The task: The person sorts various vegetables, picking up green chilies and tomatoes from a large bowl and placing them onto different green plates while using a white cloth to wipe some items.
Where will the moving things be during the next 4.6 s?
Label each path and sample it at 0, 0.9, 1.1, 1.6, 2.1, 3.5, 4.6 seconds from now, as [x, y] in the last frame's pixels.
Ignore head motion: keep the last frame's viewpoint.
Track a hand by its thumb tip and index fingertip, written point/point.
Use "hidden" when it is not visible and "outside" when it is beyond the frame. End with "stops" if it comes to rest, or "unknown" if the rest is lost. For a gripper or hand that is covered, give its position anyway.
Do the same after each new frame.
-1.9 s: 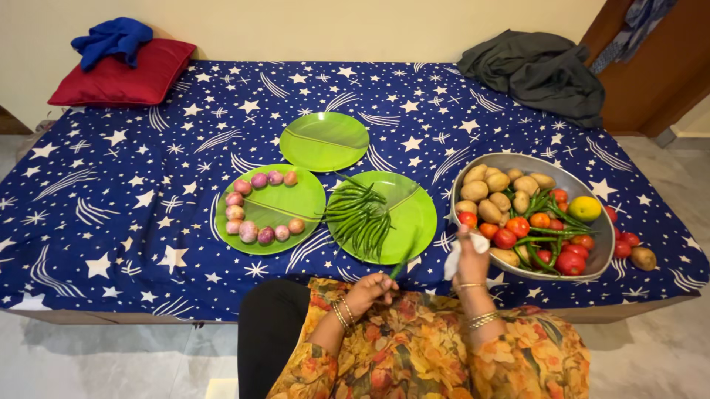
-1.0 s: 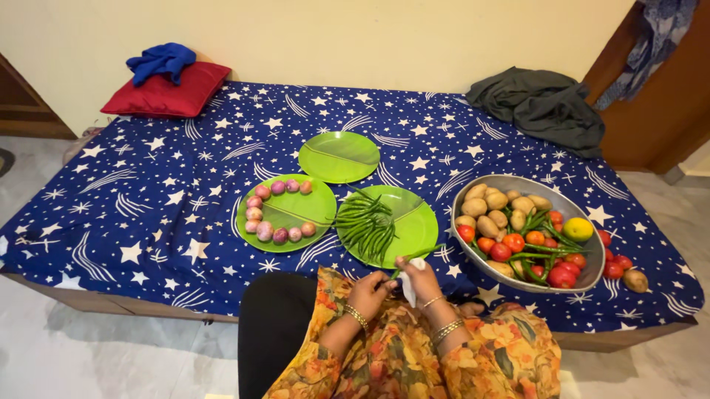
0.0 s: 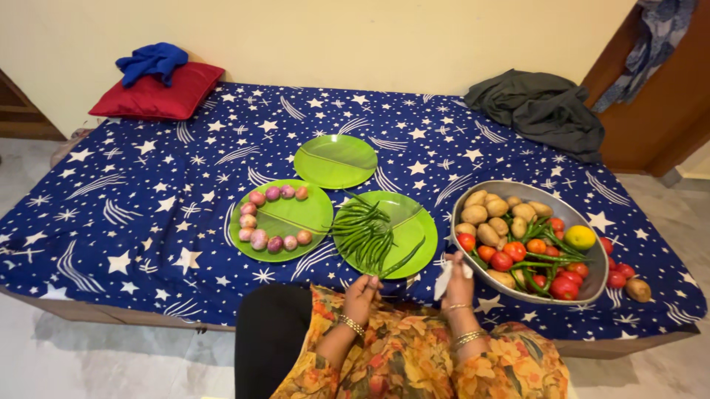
white cloth: [446, 277] [427, 266] [450, 247] [401, 257] [426, 250] [414, 252] [401, 257]
long green chili: [404, 259] [416, 265] [420, 256] [406, 227] [408, 243] [400, 238] [408, 233]
left hand: [375, 278]/[380, 289] [393, 271]/[393, 285] [385, 260]/[387, 274] [389, 258]/[391, 258] [391, 256]/[380, 262] [375, 246]/[376, 242] [385, 255]/[386, 262]
right hand: [457, 255]/[443, 258] [429, 240]/[425, 242] [457, 218]/[451, 226] [387, 245]/[388, 249] [423, 229]/[420, 238] [417, 229]/[409, 235] [392, 242]/[391, 246]

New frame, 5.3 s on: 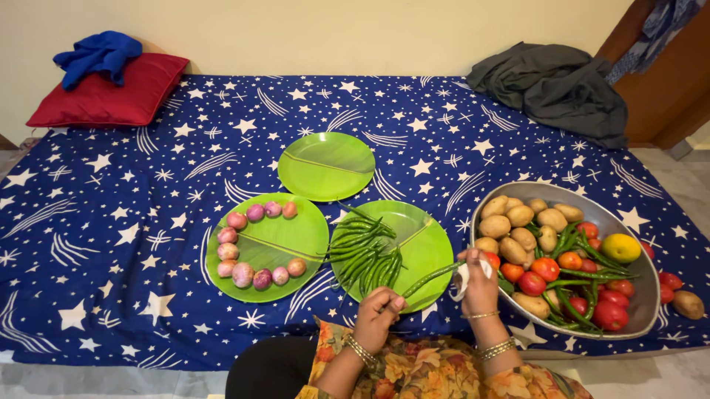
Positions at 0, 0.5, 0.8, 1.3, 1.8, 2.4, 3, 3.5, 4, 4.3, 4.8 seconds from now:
white cloth: [466, 277] [438, 287] [439, 289] [413, 293] [426, 307] [477, 312] [511, 304] [435, 296] [505, 267] [446, 280] [432, 281]
long green chili: [430, 277] [419, 266] [419, 278] [427, 273] [453, 279] [456, 318] [423, 274] [424, 296] [453, 297] [423, 291] [417, 280]
left hand: [400, 298]/[401, 310] [392, 291]/[396, 298] [405, 303]/[399, 301] [399, 314]/[399, 306] [410, 317]/[410, 313] [435, 332]/[432, 328] [404, 301]/[400, 303] [421, 325]/[414, 324] [418, 320]/[414, 318] [408, 309]/[406, 303] [424, 331]/[409, 307]
right hand: [476, 251]/[463, 259] [426, 268]/[423, 271] [431, 264]/[422, 268] [390, 301]/[385, 281] [432, 276]/[419, 296] [520, 258]/[504, 291] [560, 270]/[537, 289] [414, 289]/[413, 302] [485, 254]/[480, 266] [430, 276]/[427, 284] [415, 283]/[425, 277]

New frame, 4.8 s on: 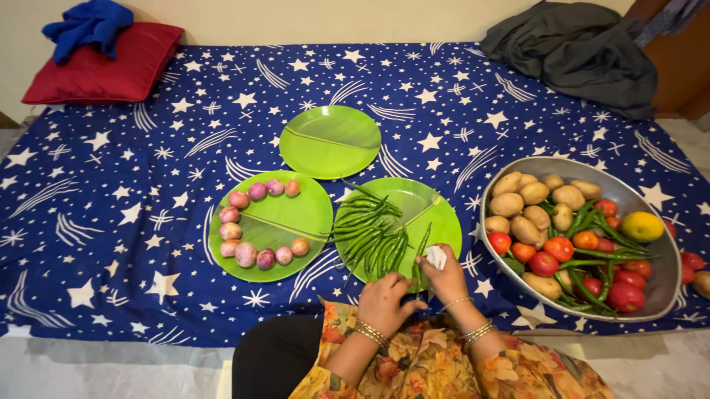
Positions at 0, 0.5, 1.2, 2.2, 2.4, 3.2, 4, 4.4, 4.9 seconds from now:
white cloth: [436, 257] [428, 259] [413, 269] [564, 262] [566, 262] [468, 262] [444, 269] [450, 266] [406, 257]
long green chili: [420, 256] [415, 258] [409, 253] [399, 258] stops
curved green chili: [585, 292] [585, 292] [585, 292] hidden hidden [444, 275] [424, 287] [424, 268] [423, 255]
left hand: [427, 308]/[411, 284] [413, 297]/[412, 274] [398, 285]/[396, 274] [413, 286]/[414, 274] [416, 292]/[417, 276] [424, 307]/[423, 284] [389, 275]/[385, 275] [414, 286]/[419, 293] [415, 282]/[416, 295]
right hand: [418, 259]/[429, 253] [413, 262]/[422, 256] [415, 277]/[407, 263] [560, 273]/[572, 261] [558, 279]/[569, 265] [459, 246]/[451, 246] [434, 254]/[431, 256] [450, 244]/[443, 243] [432, 262]/[417, 255]

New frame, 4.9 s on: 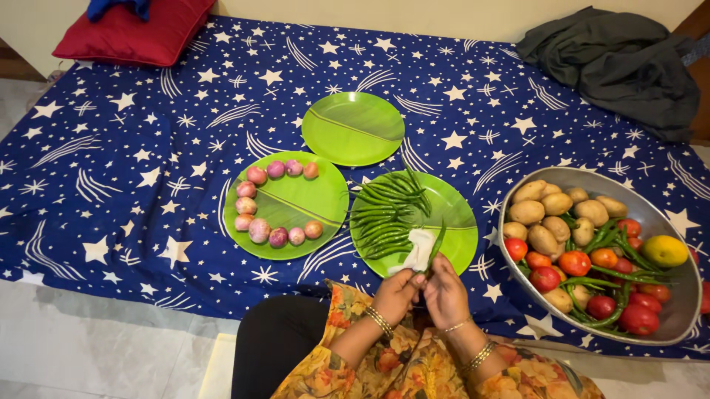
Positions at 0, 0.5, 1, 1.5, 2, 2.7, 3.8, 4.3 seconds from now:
white cloth: [416, 253] [416, 253] [402, 261] [407, 265] [464, 269] [414, 272] [469, 264] [475, 262]
curved green chili: [436, 248] [432, 242] [421, 230] [438, 246] [452, 292] [453, 260] hidden [447, 252]
left hand: [421, 277]/[420, 289] [417, 275]/[423, 287] [410, 276]/[413, 286] [407, 280]/[404, 275] [443, 307]/[426, 308] [412, 281]/[423, 293] [382, 257]/[387, 265] [423, 290]/[420, 289]
right hand: [441, 259]/[427, 251] [431, 263]/[427, 250] [419, 269]/[416, 264] [412, 266]/[413, 276] [488, 243]/[474, 251] [410, 276]/[421, 275] [477, 240]/[473, 254] [417, 262]/[420, 276]

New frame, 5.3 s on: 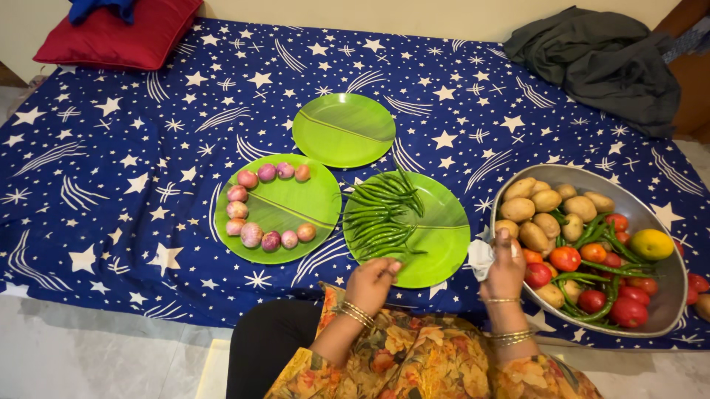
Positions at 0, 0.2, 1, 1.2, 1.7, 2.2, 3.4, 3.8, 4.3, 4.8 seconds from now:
white cloth: [480, 258] [448, 265] [467, 264] [453, 259] [408, 271] [430, 280] [444, 264] [432, 268] [436, 263] [430, 272]
curved green chili: [406, 250] [408, 240] [412, 260] [411, 265] [409, 266] [407, 266] [414, 257] [415, 254] [419, 253] [412, 261]
left hand: [398, 264]/[397, 265] [397, 262]/[407, 266] [390, 275]/[386, 278] [385, 274]/[382, 276] [392, 279]/[400, 272] [379, 264]/[369, 246] [380, 265]/[368, 261] [386, 267]/[376, 271] [368, 260]/[359, 264] [383, 273]/[371, 268]
right hand: [505, 234]/[494, 238] [458, 242]/[452, 244] [473, 237]/[471, 250] [435, 257]/[443, 261] [396, 277]/[405, 263] [426, 274]/[436, 270] [448, 263]/[447, 253] [435, 266]/[434, 254] [438, 260]/[439, 252] [430, 266]/[432, 264]

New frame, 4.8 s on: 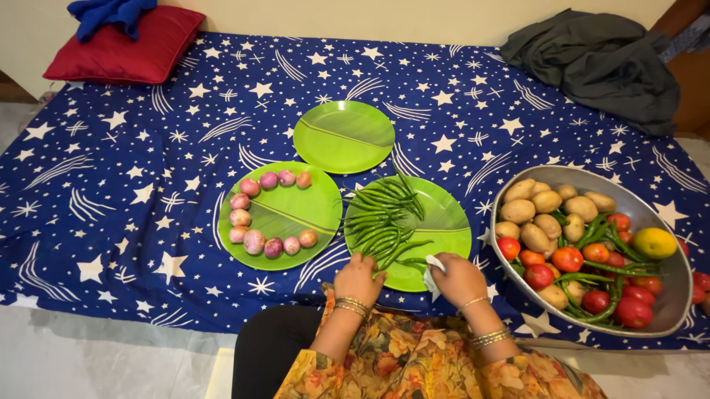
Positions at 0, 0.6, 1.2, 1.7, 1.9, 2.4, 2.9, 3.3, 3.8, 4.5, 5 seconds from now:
white cloth: [432, 273] [442, 269] [467, 255] [456, 260] [458, 254] [416, 269] [425, 265] [411, 263] [409, 264] [420, 258] [429, 254]
curved green chili: [414, 262] [421, 258] [446, 245] [433, 251] [442, 251] [402, 261] [402, 245] [401, 266] [399, 263] [399, 254] [397, 242]
left hand: [385, 275]/[374, 270] [370, 268]/[365, 270] [369, 265]/[362, 266] [383, 265]/[374, 258] [381, 264]/[374, 254] [397, 269]/[401, 251] [361, 252]/[370, 239] [405, 272]/[405, 265] [399, 267]/[398, 259] [384, 258]/[387, 248] [363, 245]/[359, 238]
right hand: [431, 266]/[434, 264] [440, 263]/[443, 263] [465, 251]/[471, 254] [454, 257]/[460, 259] [456, 258]/[464, 260] [422, 270]/[416, 258] [428, 262]/[427, 254] [411, 265]/[410, 259] [406, 265]/[412, 264] [416, 259]/[423, 259] [424, 256]/[433, 258]

